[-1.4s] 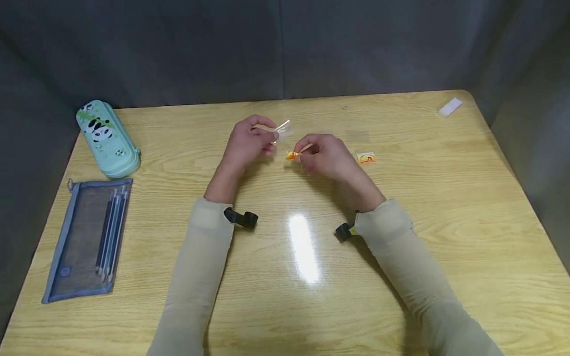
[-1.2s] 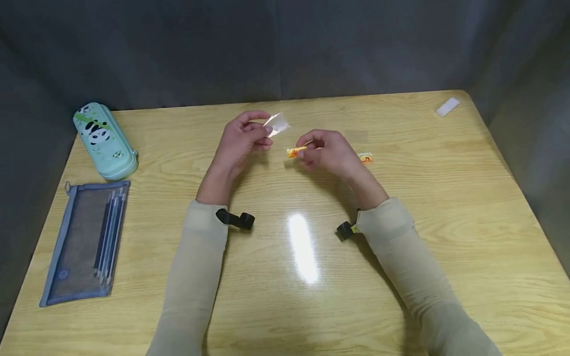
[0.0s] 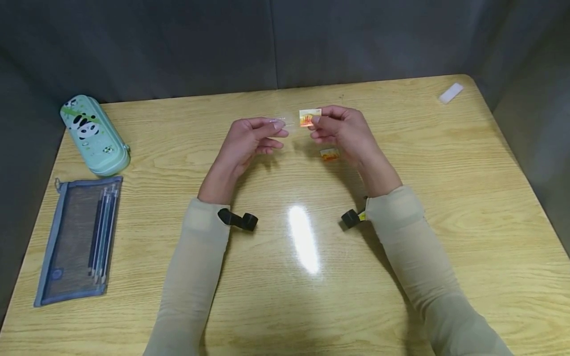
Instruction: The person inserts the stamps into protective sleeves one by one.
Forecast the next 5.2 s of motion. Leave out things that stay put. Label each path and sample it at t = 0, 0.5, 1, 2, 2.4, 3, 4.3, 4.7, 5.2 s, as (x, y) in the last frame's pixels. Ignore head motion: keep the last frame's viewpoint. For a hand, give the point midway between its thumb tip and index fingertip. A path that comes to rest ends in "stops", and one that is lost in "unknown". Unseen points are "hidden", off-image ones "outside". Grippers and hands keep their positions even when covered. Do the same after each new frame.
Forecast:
orange and yellow stamp: (310, 118) (308, 117) (306, 117) (305, 118) (305, 118) (305, 117) (304, 127) stops
right hand: (313, 122) (310, 122) (309, 122) (308, 124) (308, 124) (307, 123) (306, 133) stops

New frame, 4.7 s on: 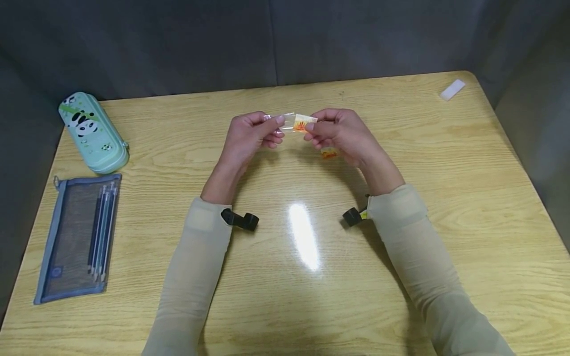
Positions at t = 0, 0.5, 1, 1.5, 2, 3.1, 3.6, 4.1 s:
orange and yellow stamp: (305, 124) (303, 126) (302, 122) (300, 124) (295, 126) (293, 133) (293, 134) (296, 125)
clear plastic stamp sleeve: (284, 123) (286, 126) (290, 123) (291, 125) (292, 126) (291, 133) (291, 134) (294, 125)
left hand: (283, 127) (286, 128) (288, 125) (289, 127) (290, 128) (292, 134) (293, 135) (285, 127)

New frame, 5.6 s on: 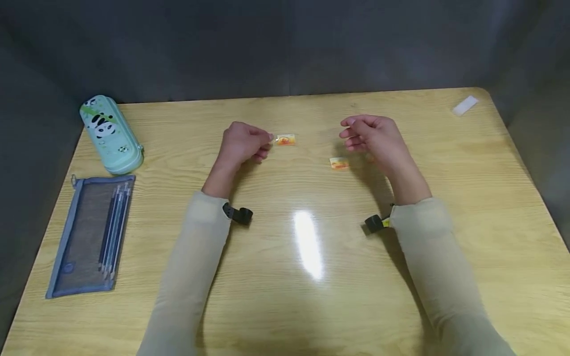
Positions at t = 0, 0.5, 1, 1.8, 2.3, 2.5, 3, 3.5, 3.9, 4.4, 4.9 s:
orange and yellow stamp: (339, 163) (339, 163) (339, 163) (340, 164) (339, 163) (336, 161) (336, 128) (335, 128) (334, 123) stops
clear plastic stamp sleeve: (329, 134) (329, 134) (329, 134) (332, 133) (321, 131) (308, 134) (301, 128) (307, 129) (304, 132) (305, 127) (309, 125)
left hand: (273, 139) (307, 130) (326, 132) (323, 141) (315, 137) (309, 134) (303, 129) (305, 133) (306, 131) stops
right hand: (341, 127) (349, 142) (345, 154) (345, 163) (344, 165) (342, 161) (339, 130) (338, 127) stops

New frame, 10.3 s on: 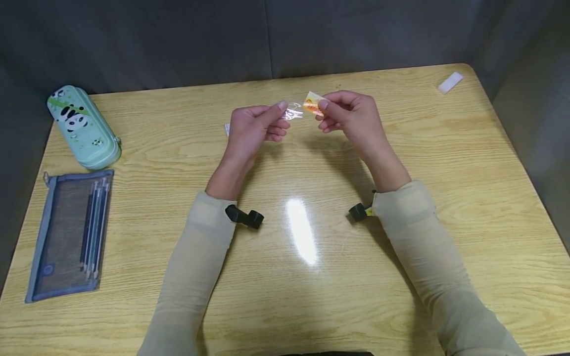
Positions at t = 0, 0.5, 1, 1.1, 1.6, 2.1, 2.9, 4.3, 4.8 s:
orange and yellow stamp: (313, 104) (311, 108) (309, 115) (309, 115) (310, 117) (310, 116) (310, 121) (303, 120) (305, 119)
clear plastic stamp sleeve: (290, 111) (290, 110) (290, 112) (290, 112) (289, 112) (288, 112) (290, 118) (298, 120) (301, 120)
left hand: (287, 114) (287, 113) (287, 112) (287, 112) (288, 113) (290, 116) (292, 116) (299, 117) (301, 119)
right hand: (317, 107) (313, 112) (312, 119) stops

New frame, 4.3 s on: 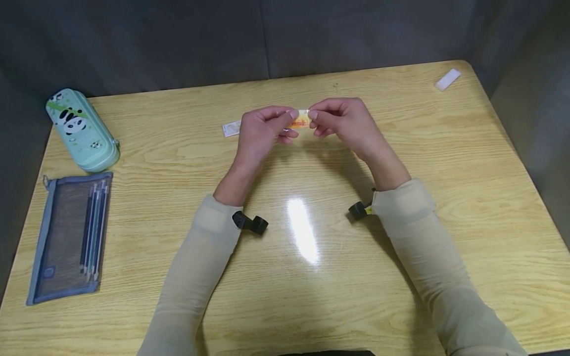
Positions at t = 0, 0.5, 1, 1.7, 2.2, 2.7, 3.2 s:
clear plastic stamp sleeve: (296, 120) (298, 120) (297, 119) (301, 116) stops

